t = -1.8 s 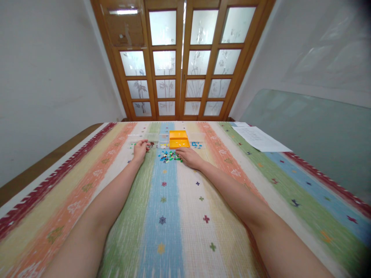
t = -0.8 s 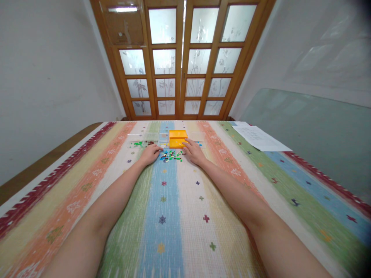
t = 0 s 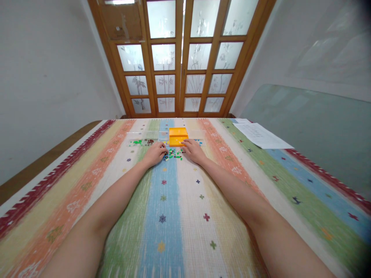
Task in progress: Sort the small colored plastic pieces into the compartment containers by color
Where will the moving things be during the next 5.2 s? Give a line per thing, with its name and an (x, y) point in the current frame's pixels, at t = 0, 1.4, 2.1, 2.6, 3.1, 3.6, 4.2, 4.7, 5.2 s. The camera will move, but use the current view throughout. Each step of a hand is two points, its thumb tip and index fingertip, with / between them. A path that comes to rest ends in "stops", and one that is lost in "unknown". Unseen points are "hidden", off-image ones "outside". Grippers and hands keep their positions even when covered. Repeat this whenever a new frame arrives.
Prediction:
small green plastic piece: (166, 152) (161, 150) (152, 143) (139, 140) hidden hidden hidden hidden hidden
left hand: (165, 152)/(169, 154) (160, 152)/(162, 152) (153, 143)/(153, 141) (141, 139)/(140, 136) (143, 139)/(141, 135) (162, 153)/(165, 152) stops
right hand: (183, 147)/(180, 144) (183, 148)/(181, 145) (183, 148)/(181, 144) (183, 148)/(181, 144) (183, 148)/(180, 145) (183, 149)/(180, 148) (182, 152)/(180, 153) stops

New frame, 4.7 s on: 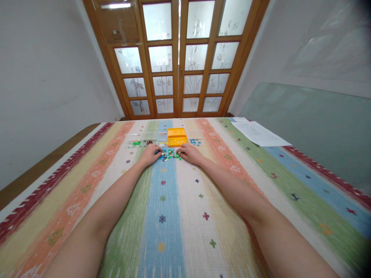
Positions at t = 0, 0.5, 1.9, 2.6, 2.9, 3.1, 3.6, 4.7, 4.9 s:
right hand: (179, 154)/(177, 153) (180, 153)/(179, 154) (185, 144)/(182, 138) (186, 152)/(184, 153) (186, 152)/(184, 153) (183, 152)/(184, 152) (184, 151)/(183, 152) (178, 156)/(175, 154) (178, 156)/(175, 156)

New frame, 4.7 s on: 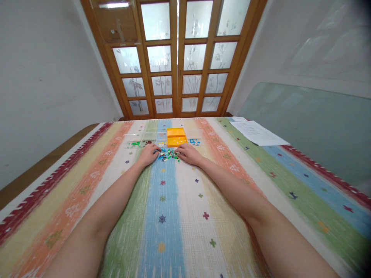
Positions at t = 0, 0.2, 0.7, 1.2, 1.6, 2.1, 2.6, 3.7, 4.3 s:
small blue plastic piece: (176, 152) (176, 152) (177, 151) (184, 145) hidden hidden hidden hidden hidden
small green plastic piece: hidden hidden hidden hidden hidden hidden hidden (160, 155) (154, 146)
left hand: (159, 152)/(161, 152) (159, 152)/(161, 152) (159, 152)/(161, 152) (159, 152)/(161, 152) (158, 152)/(161, 152) (157, 151)/(159, 150) (156, 150)/(158, 150) (160, 157)/(161, 156) (154, 148)/(155, 147)
right hand: (177, 155)/(174, 154) (177, 156)/(175, 156) (177, 155)/(178, 155) (184, 146)/(183, 146) (185, 144)/(183, 138) (174, 153)/(169, 152) (164, 167)/(158, 165) (166, 166)/(161, 166) (183, 144)/(179, 143)

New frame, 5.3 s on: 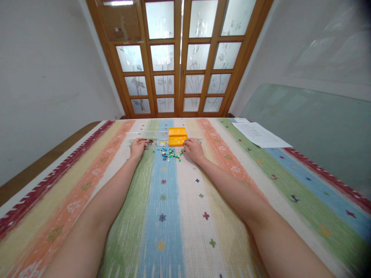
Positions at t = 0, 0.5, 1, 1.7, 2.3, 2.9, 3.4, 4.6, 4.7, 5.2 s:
small green plastic piece: hidden hidden hidden (167, 156) (167, 157) (152, 141) (137, 140) hidden hidden hidden
small green plastic piece: hidden hidden hidden hidden hidden hidden hidden (171, 155) (171, 155) (156, 142)
left hand: (146, 142)/(145, 140) (150, 145)/(152, 144) (162, 152)/(165, 151) (166, 158)/(169, 158) (167, 158)/(168, 159) (151, 141)/(150, 141) (136, 139)/(136, 138) (171, 157)/(170, 158) (171, 157)/(171, 157) (157, 144)/(157, 144)

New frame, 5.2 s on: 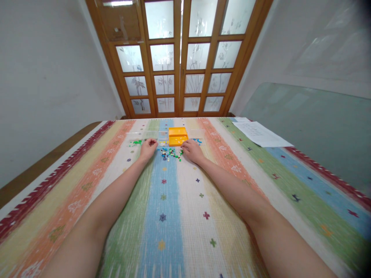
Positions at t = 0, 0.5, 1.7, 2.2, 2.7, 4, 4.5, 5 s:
small green plastic piece: hidden hidden hidden (161, 151) (160, 151) (150, 142) (145, 141) hidden

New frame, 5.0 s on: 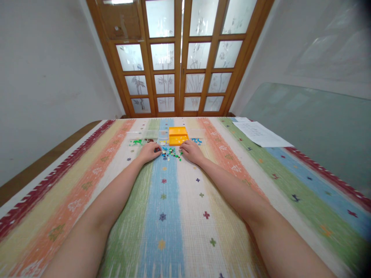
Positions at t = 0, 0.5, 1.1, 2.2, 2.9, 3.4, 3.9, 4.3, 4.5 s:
left hand: (161, 151)/(161, 152) (166, 150)/(166, 150) (172, 151)/(172, 152) (161, 151)/(164, 151) (164, 153)/(165, 153) (167, 148)/(167, 149) (170, 149)/(169, 150) (166, 149)/(167, 150) (164, 151)/(165, 152)
right hand: (182, 149)/(180, 150) (178, 151)/(176, 151) (175, 153)/(173, 153) (185, 145)/(183, 140) (183, 146)/(182, 143) (175, 155)/(170, 152) (174, 156)/(168, 154) (177, 152)/(172, 150) (181, 147)/(178, 143)

